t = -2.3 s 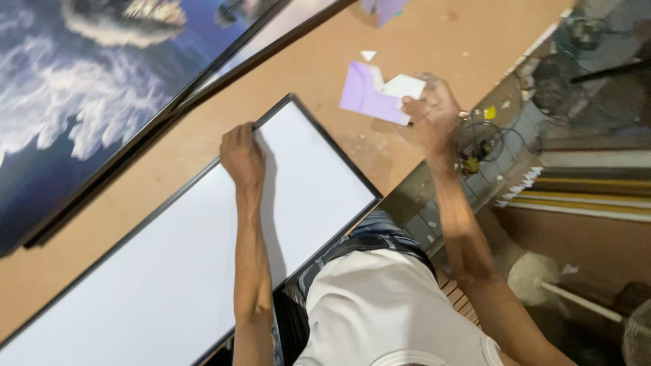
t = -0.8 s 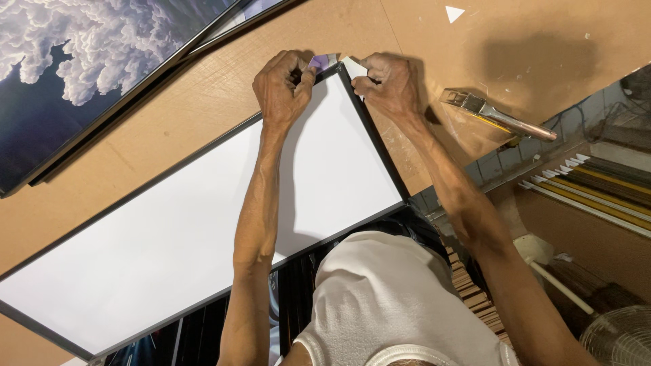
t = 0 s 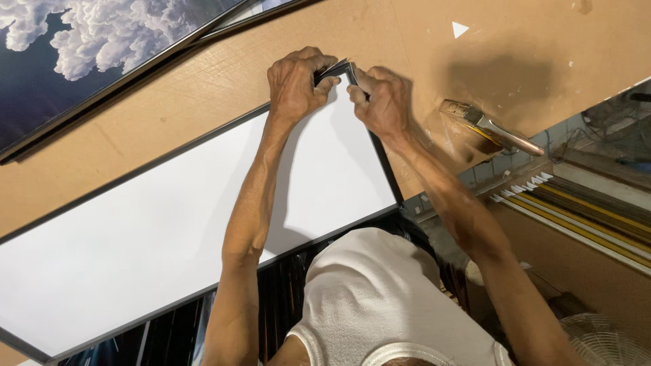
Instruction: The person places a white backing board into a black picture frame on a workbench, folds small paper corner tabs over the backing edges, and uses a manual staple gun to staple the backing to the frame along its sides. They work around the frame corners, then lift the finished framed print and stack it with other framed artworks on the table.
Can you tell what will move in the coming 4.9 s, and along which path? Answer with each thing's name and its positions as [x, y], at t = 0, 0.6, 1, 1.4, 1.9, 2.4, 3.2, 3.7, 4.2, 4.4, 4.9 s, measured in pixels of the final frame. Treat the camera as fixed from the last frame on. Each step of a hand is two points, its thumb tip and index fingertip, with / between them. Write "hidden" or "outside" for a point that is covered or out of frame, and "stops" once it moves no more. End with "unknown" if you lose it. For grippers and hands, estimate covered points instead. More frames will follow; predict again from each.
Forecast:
black picture frame with white backing: [198, 219] [203, 221] [213, 223] [223, 209] [227, 203] [231, 199] [234, 212] [223, 188] [211, 194] [203, 195] [320, 196]
metal staple gun: [490, 129] [490, 129] [490, 129] [490, 129] [443, 65] [393, 42] [471, 60] [473, 66] stops
purple and white paper corner tab: [344, 69] [348, 75] [347, 69] [343, 70] [344, 67] [338, 74] [330, 76] [330, 76] [330, 76] [330, 76] hidden
purple and white paper corner tab: hidden hidden hidden hidden hidden hidden hidden hidden hidden outside [490, 106]
left hand: [336, 82]/[333, 66] [349, 103]/[339, 67] [376, 79]/[352, 66] [361, 69]/[350, 67] [372, 60]/[361, 66] [371, 68]/[365, 73] [360, 93]/[335, 87] [308, 220]/[301, 218] [309, 209]/[303, 208] [313, 207]/[307, 207] [329, 195]/[310, 193]
right hand: [352, 86]/[355, 77] [366, 81]/[368, 82] [368, 65]/[368, 59] [475, 114]/[480, 65] [477, 87]/[464, 51] [443, 38]/[431, 14] [471, 76]/[476, 54] outside outside [592, 10]/outside [497, 140]/[501, 44]

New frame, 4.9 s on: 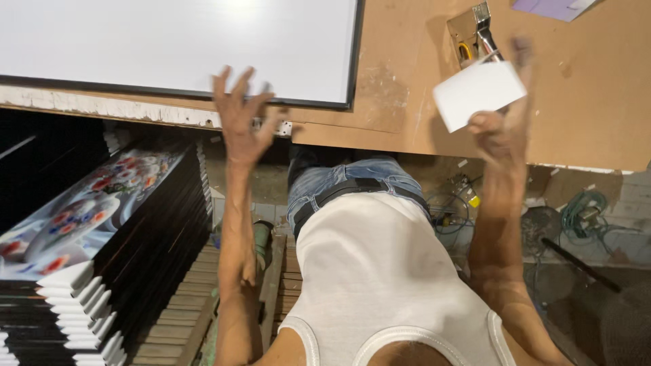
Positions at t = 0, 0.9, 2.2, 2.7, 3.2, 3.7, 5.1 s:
purple and white paper corner tab: [478, 94] [357, 126] [349, 113] [348, 111] [347, 111] [351, 110] [353, 114]
left hand: [294, 112]/[279, 93] [344, 157]/[344, 142] [329, 135]/[329, 121] [327, 133]/[328, 121] [329, 133]/[328, 119] [334, 130]/[332, 124] [348, 123]/[343, 112]
right hand: [470, 121]/[512, 46] [381, 121]/[379, 113] [368, 100]/[369, 97] [366, 99]/[365, 94] [367, 96]/[366, 91] [371, 106]/[362, 89] [357, 125]/[364, 118]

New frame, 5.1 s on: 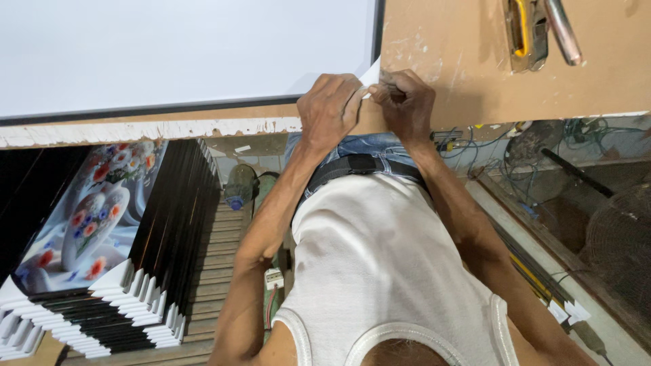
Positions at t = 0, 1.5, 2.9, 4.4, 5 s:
black picture frame with white backing: [188, 53] [200, 56] [59, 3] [252, 112] outside
metal staple gun: [539, 30] [410, 122] [501, 50] stops
purple and white paper corner tab: [370, 77] [379, 98] [377, 65] hidden hidden
left hand: [367, 92]/[361, 81] [368, 106]/[375, 105] [318, 82]/[309, 69] outside unknown
right hand: [374, 88]/[381, 78] [420, 156]/[417, 118] outside [352, 249]/outside [491, 33]/outside

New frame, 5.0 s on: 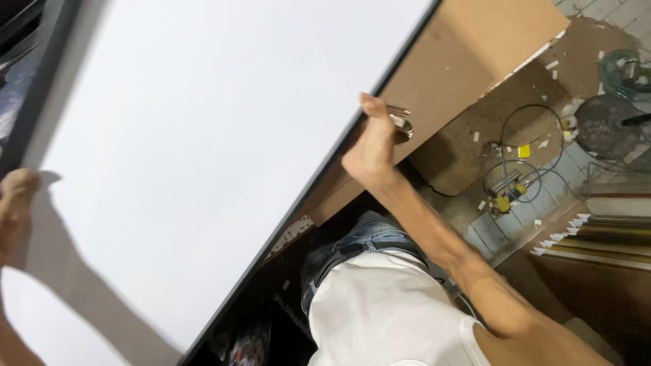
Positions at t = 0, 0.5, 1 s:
black picture frame with white backing: [203, 153] [202, 218] [217, 212]
left hand: [52, 172]/[49, 180] [136, 194]/[114, 200] [126, 198]/[110, 203]
right hand: [347, 116]/[338, 110] [316, 220]/[311, 231] [370, 162]/[378, 133]

